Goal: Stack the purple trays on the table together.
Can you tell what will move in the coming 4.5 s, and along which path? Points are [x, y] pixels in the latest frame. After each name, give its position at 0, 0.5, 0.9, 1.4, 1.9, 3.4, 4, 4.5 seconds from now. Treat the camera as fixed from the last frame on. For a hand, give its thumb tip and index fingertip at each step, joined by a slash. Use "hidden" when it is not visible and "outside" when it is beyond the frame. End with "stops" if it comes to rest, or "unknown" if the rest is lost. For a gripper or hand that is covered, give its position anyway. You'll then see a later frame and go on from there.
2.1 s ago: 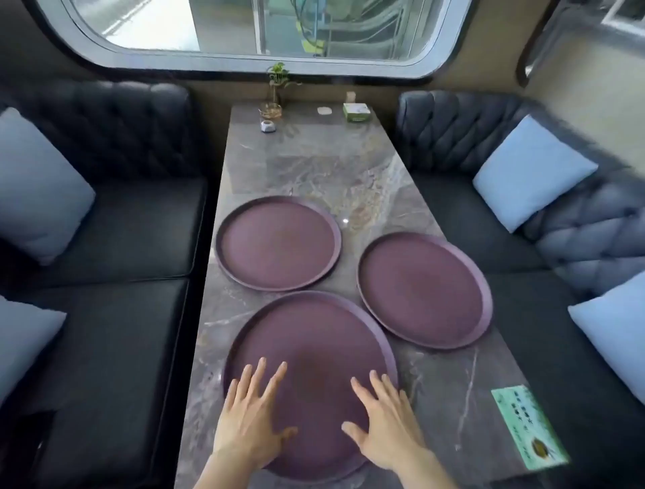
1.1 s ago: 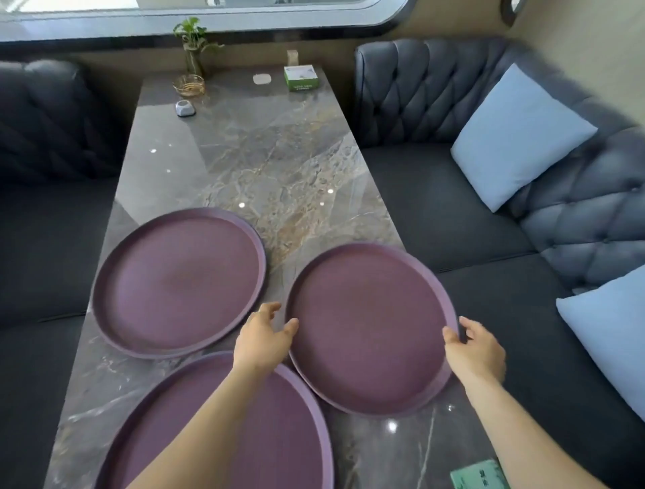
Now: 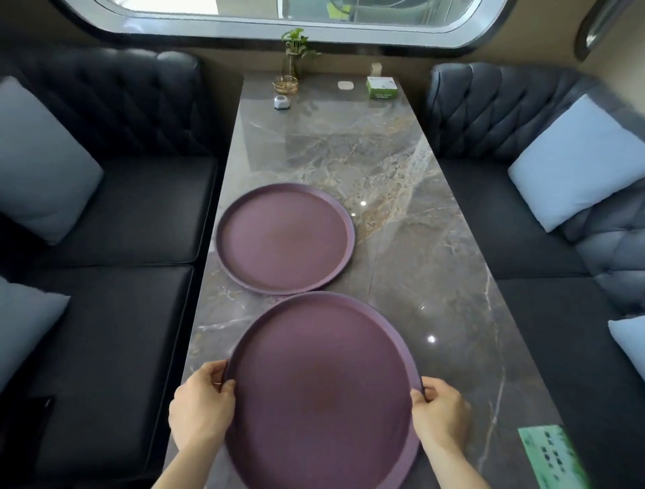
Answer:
round purple tray: [285, 238] [285, 238] [285, 238] [285, 238] [285, 238] [318, 401] [318, 404] [316, 411]
left hand: [231, 383]/[230, 364] [221, 389]/[224, 370] [224, 389]/[226, 374] [224, 305]/[211, 309] [241, 253]/[234, 250] [230, 421]/[225, 390] [224, 403]/[222, 374] [218, 410]/[222, 381]
right hand: [416, 394]/[415, 386] [416, 403]/[414, 388] [417, 402]/[413, 390] [386, 303]/[390, 301] [347, 236]/[365, 229] [407, 413]/[414, 431] [415, 410]/[418, 398] [417, 414]/[417, 400]

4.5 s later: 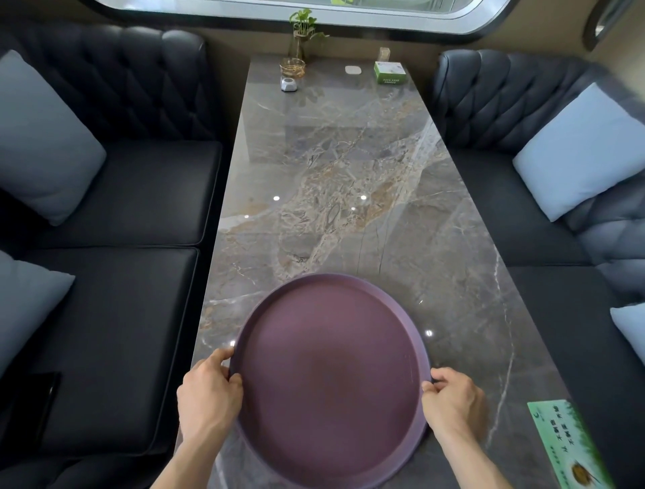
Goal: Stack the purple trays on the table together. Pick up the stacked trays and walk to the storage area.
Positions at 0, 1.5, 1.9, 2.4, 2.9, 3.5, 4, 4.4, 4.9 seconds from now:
round purple tray: [330, 381] [320, 341] [287, 196] outside outside hidden hidden hidden hidden
left hand: [233, 378]/[236, 350] [211, 335]/[203, 320] [44, 162]/[19, 83] outside outside unknown
right hand: [429, 385]/[429, 372] [416, 315]/[431, 318] [490, 119]/[517, 126] outside unknown

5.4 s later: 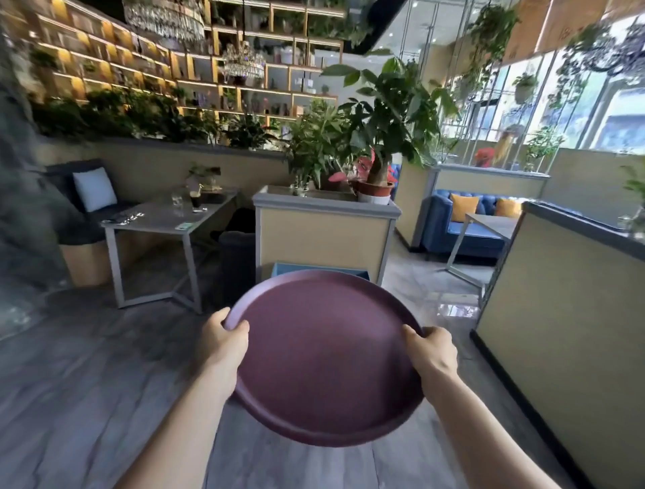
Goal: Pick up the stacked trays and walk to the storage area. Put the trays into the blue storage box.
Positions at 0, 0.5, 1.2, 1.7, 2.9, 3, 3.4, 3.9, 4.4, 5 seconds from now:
round purple tray: [326, 356] [318, 280] [331, 268] [325, 294] stops
left hand: [241, 322]/[231, 307] [269, 256]/[262, 248] [296, 259]/[293, 259] [292, 288]/[288, 287] stops
right hand: [404, 328]/[408, 342] [369, 266]/[373, 278] [367, 262]/[371, 265] [359, 290]/[361, 290] stops

